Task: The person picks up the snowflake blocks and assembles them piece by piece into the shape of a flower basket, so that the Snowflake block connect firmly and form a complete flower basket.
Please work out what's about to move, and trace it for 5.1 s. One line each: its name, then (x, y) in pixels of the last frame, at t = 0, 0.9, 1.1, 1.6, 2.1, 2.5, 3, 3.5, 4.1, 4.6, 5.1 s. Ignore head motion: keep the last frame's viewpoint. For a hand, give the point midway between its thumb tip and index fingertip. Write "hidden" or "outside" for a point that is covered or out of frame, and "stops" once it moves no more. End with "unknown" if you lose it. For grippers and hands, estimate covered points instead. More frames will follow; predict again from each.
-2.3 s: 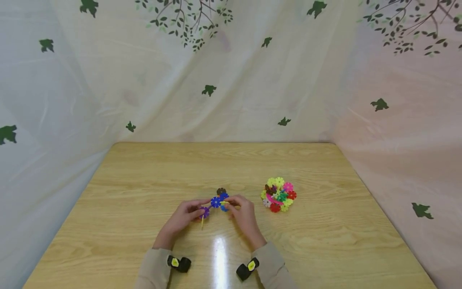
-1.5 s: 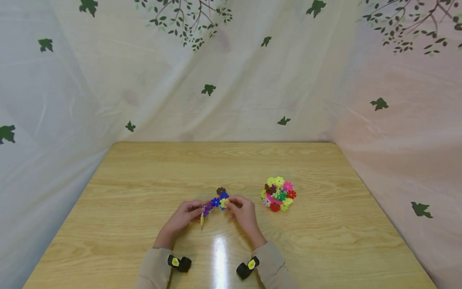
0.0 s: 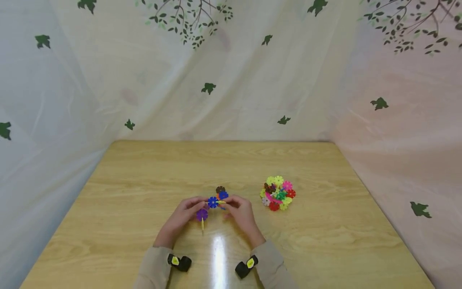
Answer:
yellow snowflake block: (222, 201) (218, 206) (217, 205) (215, 203) (214, 201) (212, 200) (210, 197) (211, 200) stops
light blue snowflake block: (224, 206) (224, 207) (225, 205) (223, 207) (213, 206) (213, 206) (216, 210) (221, 199) stops
left hand: (208, 203) (208, 205) (206, 204) (205, 203) (204, 202) (201, 199) stops

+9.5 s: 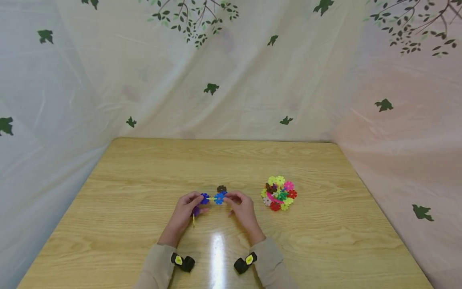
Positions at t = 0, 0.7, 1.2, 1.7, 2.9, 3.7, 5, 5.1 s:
purple, blue and yellow snowflake block chain: (198, 209) (194, 206) (195, 207) (194, 206) (197, 213) (196, 214) (215, 229) (209, 228)
yellow snowflake block: (212, 198) (207, 195) (208, 196) (206, 194) (208, 196) (206, 197) (218, 212) (216, 211)
dark blue snowflake block: (224, 194) (225, 196) (226, 198) (223, 196) (224, 196) (222, 196) (211, 196) (211, 193)
left hand: (205, 198) (201, 196) (200, 196) (199, 196) (206, 193) (209, 195) (217, 205) (218, 206)
right hand: (225, 196) (224, 197) (225, 198) (224, 197) (223, 198) (222, 197) (214, 196) (213, 194)

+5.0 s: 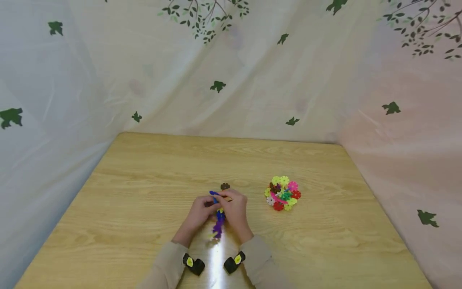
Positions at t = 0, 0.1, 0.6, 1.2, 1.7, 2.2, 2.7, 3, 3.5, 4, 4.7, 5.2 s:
purple, blue and yellow snowflake block chain: (218, 227) (212, 225) (212, 225) (210, 223) (208, 220) (207, 219) (205, 221) (205, 221) (205, 222) (204, 223) (201, 220) (198, 220)
yellow snowflake block: (221, 210) (219, 208) (219, 209) (218, 211) (216, 209) (214, 203) (211, 200) (210, 200) (210, 201) (211, 202) (206, 199) (205, 199)
dark blue snowflake block: (214, 193) (215, 191) (217, 191) (219, 191) (220, 192) (223, 193) (224, 193) (225, 194) (223, 195) (224, 196) (220, 195) (219, 196)
left hand: (220, 203) (222, 204) (222, 205) (221, 203) (220, 200) (218, 198) (217, 196) (216, 197) (216, 198) (217, 200) (212, 197) (212, 196)
right hand: (218, 194) (217, 192) (218, 192) (220, 193) (221, 194) (224, 194) (225, 194) (225, 195) (225, 197) (224, 197) (229, 194) (226, 194)

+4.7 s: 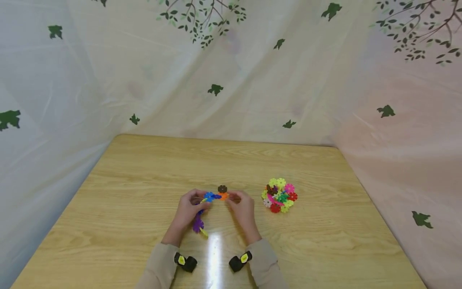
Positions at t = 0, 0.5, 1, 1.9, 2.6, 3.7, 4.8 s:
purple, blue and yellow snowflake block chain: (198, 222) (196, 222) (195, 222) (194, 223) (194, 224) (199, 213) (205, 188)
yellow snowflake block: (204, 201) (202, 201) (202, 202) (203, 201) (203, 202) (207, 197) (220, 178)
light blue snowflake block: (209, 197) (209, 197) (208, 198) (208, 197) (209, 198) (213, 192) (228, 179)
dark blue snowflake block: (217, 197) (217, 198) (216, 198) (215, 200) (215, 201) (220, 194) (233, 184)
orange snowflake block: (224, 196) (224, 195) (226, 197) (223, 202) (223, 202) (228, 197) (237, 190)
right hand: (227, 197) (223, 196) (227, 198) (226, 199) (226, 201) (230, 196) (241, 191)

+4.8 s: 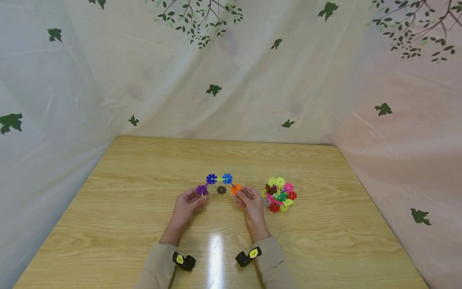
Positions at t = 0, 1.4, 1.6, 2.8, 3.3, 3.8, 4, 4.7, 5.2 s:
purple, blue and yellow snowflake block chain: (204, 188) (189, 183) (190, 183) (197, 193) (199, 197) (199, 203) stops
yellow snowflake block: (219, 178) (205, 173) (205, 172) (211, 181) (210, 183) (207, 186) (208, 187) (208, 186) (212, 186)
light blue snowflake block: (227, 178) (212, 173) (212, 172) (219, 180) (217, 180) (214, 181) (214, 181) (214, 181) (218, 182)
dark blue snowflake block: (232, 184) (217, 178) (217, 178) (224, 184) (224, 185) (221, 183) (222, 184) (222, 182) (226, 184)
orange snowflake block: (236, 189) (221, 183) (221, 183) (229, 188) (229, 187) (228, 185) (229, 184) (230, 183) (233, 186)
brown snowflake block: (222, 190) (221, 192) (224, 193) (230, 196) stops
left hand: (206, 194) (192, 189) (192, 189) (202, 201) (205, 202) stops
right hand: (240, 190) (223, 193) (224, 193) (230, 193) stops

